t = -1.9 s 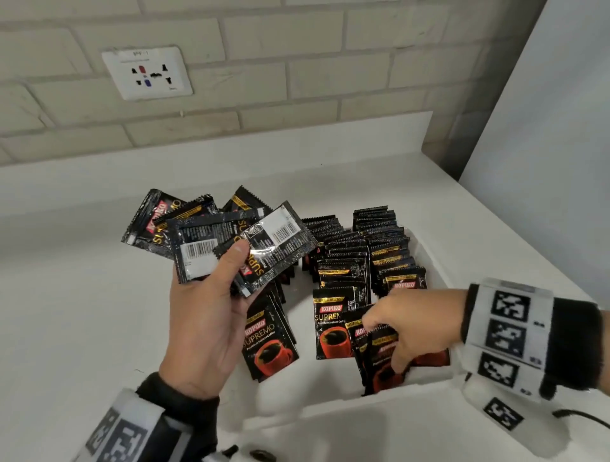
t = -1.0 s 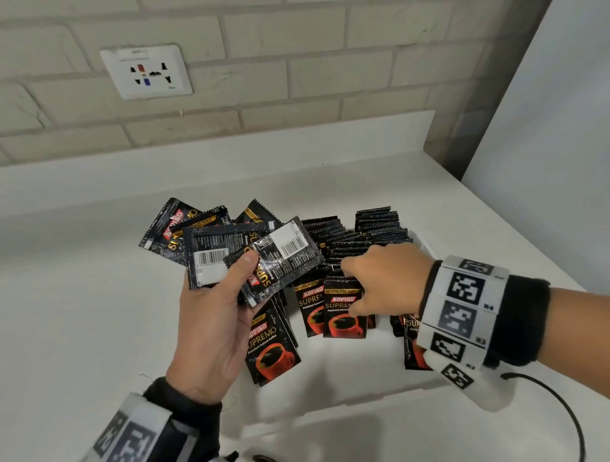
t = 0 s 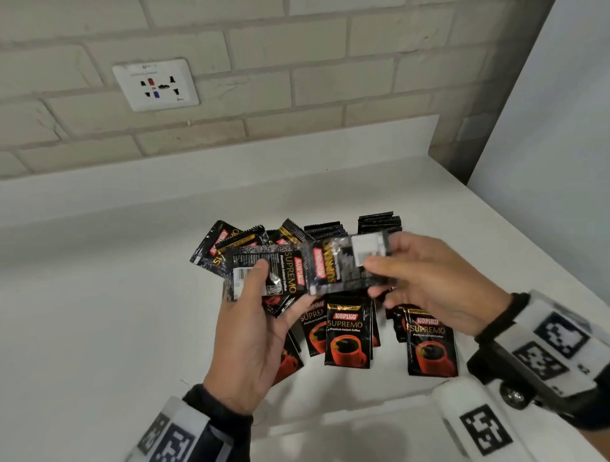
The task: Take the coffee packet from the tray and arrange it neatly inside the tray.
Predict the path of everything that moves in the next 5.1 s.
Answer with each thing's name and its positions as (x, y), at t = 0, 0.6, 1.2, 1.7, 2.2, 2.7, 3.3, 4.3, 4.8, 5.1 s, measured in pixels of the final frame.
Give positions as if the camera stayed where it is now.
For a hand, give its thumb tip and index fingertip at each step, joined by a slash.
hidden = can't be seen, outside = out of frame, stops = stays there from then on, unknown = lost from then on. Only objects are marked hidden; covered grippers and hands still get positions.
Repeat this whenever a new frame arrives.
handful of black coffee packets: (255, 262) (246, 253) (255, 270) (285, 281) (261, 262) (255, 251) (254, 253) (198, 253) (221, 260) (224, 260)
black Kopiko coffee packet: (348, 263) (322, 269) (365, 263) (362, 273) (419, 224) (300, 250) (304, 248) (352, 337) (351, 339) (360, 363)
left hand: (266, 257)/(277, 248) (286, 268)/(268, 237) (269, 268)/(276, 259) (302, 277)/(313, 267) (280, 263)/(267, 246) (278, 268)/(289, 265) (281, 260)/(266, 233) (234, 259)/(220, 226) (254, 267)/(244, 236) (259, 268)/(250, 242)
right hand: (363, 260)/(366, 253) (333, 270)/(331, 262) (378, 259)/(369, 223) (408, 276)/(379, 281) (410, 229)/(395, 203) (285, 295)/(277, 244) (323, 230)/(343, 161) (341, 310)/(323, 296) (345, 302)/(321, 278) (341, 295)/(323, 267)

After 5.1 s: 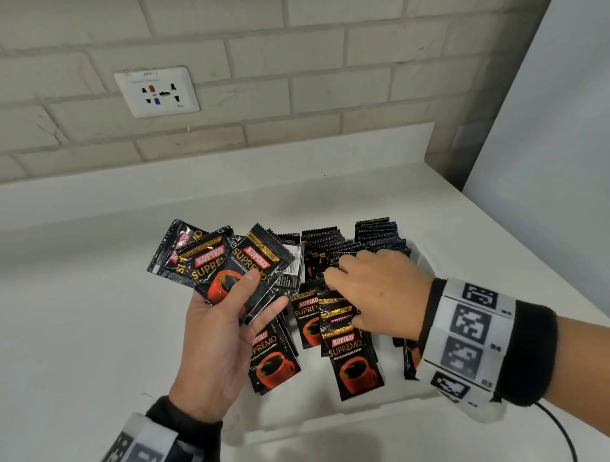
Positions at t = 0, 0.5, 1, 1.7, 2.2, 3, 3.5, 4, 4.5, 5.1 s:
handful of black coffee packets: (222, 265) (279, 264) (282, 271) (288, 284) (291, 284) (282, 283) (224, 255) (211, 250) (232, 265) (279, 271)
black Kopiko coffee packet: hidden (333, 274) (340, 287) (375, 243) (338, 296) (368, 247) (394, 283) (366, 367) (362, 362) (368, 371)
left hand: (257, 273)/(248, 246) (322, 289)/(307, 255) (311, 274)/(320, 259) (304, 282)/(296, 268) (324, 306)/(315, 269) (278, 270)/(283, 256) (206, 247)/(211, 238) (188, 241)/(194, 234) (215, 255)/(220, 246) (274, 267)/(260, 245)
right hand: (338, 299)/(320, 272) (319, 291)/(325, 260) (342, 289)/(340, 263) (375, 251)/(369, 216) (314, 285)/(322, 263) (355, 238)/(359, 220) (372, 276)/(369, 269) (351, 346)/(340, 325) (344, 325)/(327, 294) (316, 251)/(322, 243)

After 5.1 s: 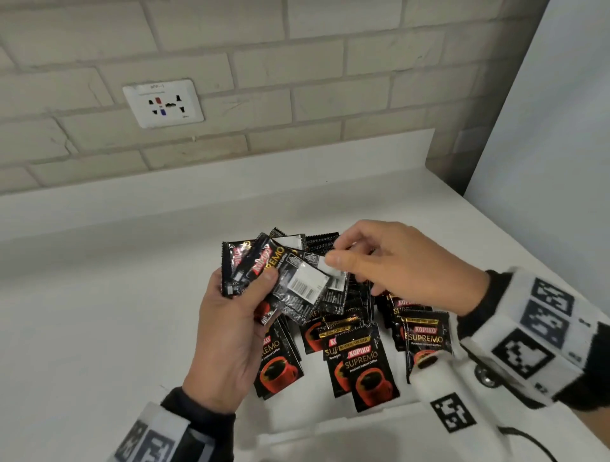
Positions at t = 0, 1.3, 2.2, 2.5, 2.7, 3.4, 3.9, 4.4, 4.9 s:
handful of black coffee packets: (281, 276) (314, 288) (315, 288) (295, 321) (268, 304) (163, 238) (195, 266) (351, 274) (369, 276)
black Kopiko coffee packet: hidden hidden (349, 300) (363, 295) (354, 316) (272, 356) (290, 380) stops
left hand: (277, 272)/(263, 251) (317, 296)/(335, 303) (334, 287)/(313, 313) (324, 279)/(326, 296) (336, 296)/(336, 317) (137, 223)/(162, 215) (178, 274)/(182, 223) (370, 275)/(341, 208) (343, 269)/(347, 235)
right hand: (317, 256)/(323, 248) (348, 304)/(332, 286) (353, 272)/(360, 253) (369, 270)/(373, 257) (342, 278)/(330, 259) (264, 323)/(260, 313) (270, 290)/(271, 284) (390, 280)/(381, 254) (458, 251)/(453, 238)

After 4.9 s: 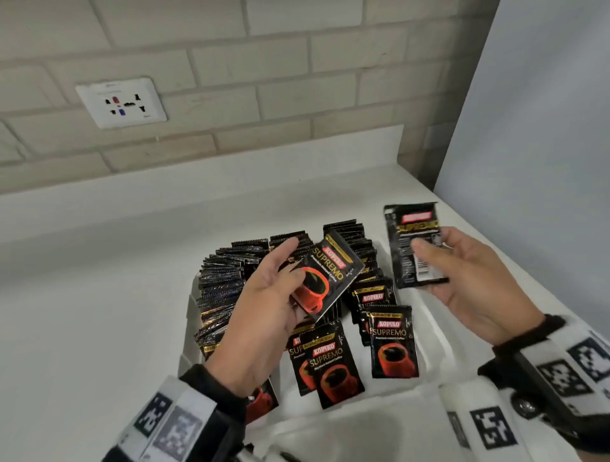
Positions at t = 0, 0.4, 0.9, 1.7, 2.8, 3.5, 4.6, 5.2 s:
handful of black coffee packets: (324, 274) (328, 252) (313, 262) (393, 335) (374, 360) stops
row of black coffee packets: (224, 300) (224, 300) (224, 300) (224, 300) (224, 300) (224, 300) (224, 300) (228, 314)
left hand: (302, 268)/(305, 234) (325, 262)/(335, 222) (311, 276)/(305, 236) (261, 294)/(257, 256) (186, 290)/(181, 268) (318, 329)/(267, 285) (177, 241)/(185, 234) (193, 253)/(219, 269)
right hand: (409, 246)/(407, 233) (350, 255)/(363, 258) (345, 238)/(341, 202) (387, 319)/(383, 307) (337, 300)/(320, 271) (321, 339)/(309, 313) (305, 235)/(281, 250) (235, 227)/(243, 255)

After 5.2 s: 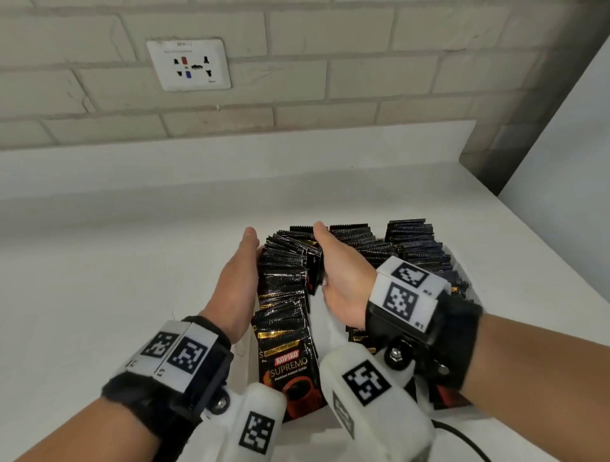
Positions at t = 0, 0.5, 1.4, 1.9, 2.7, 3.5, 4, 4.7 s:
black Kopiko coffee packet: (294, 376) (301, 385) (307, 382) (306, 386) (309, 384) hidden hidden hidden
row of black coffee packets: (284, 300) (296, 301) (302, 310) (302, 310) (307, 308) (310, 295) stops
row of black coffee packets: (360, 244) (360, 244) (360, 244) (360, 244) (360, 244) (381, 300) (375, 297) (368, 294)
left hand: (255, 232)/(281, 253) (268, 237)/(316, 250) (272, 275)/(302, 301) (290, 309)/(326, 330) (283, 291)/(326, 309) (373, 228)/(360, 250) (349, 225)/(339, 237) (345, 230)/(380, 244)
right hand: (306, 212)/(299, 240) (301, 215)/(301, 235) (324, 245)/(307, 258) (303, 282)/(294, 303) (327, 264)/(325, 268) (391, 255)/(382, 276) (379, 233)/(364, 255) (378, 228)/(372, 248)

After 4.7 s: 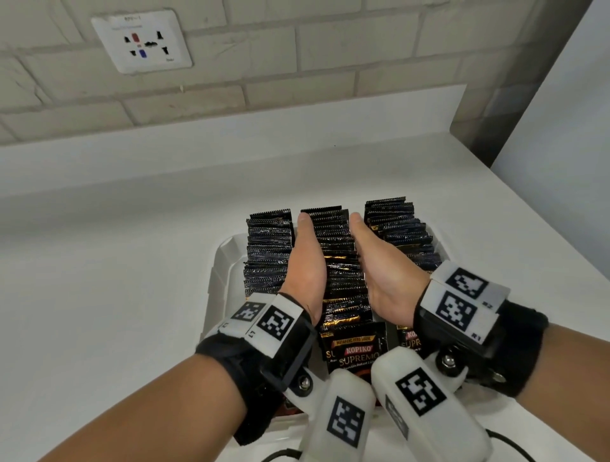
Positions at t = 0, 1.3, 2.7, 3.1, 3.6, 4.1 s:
black Kopiko coffee packet: (360, 360) (362, 386) (362, 386) (350, 381) (348, 375) (348, 375)
row of black coffee packets: (341, 281) (352, 294) (341, 290) (338, 287) (339, 289) (326, 321)
left hand: (315, 214)/(354, 227) (336, 256)/(313, 250) (330, 265)/(326, 265) (326, 260)/(322, 259) (327, 260)/(323, 257) (181, 222)/(212, 215)
right hand: (348, 210)/(350, 231) (381, 314)/(379, 277) (362, 240)/(338, 253) (336, 201)/(335, 228) (349, 195)/(340, 217) (306, 202)/(303, 219)

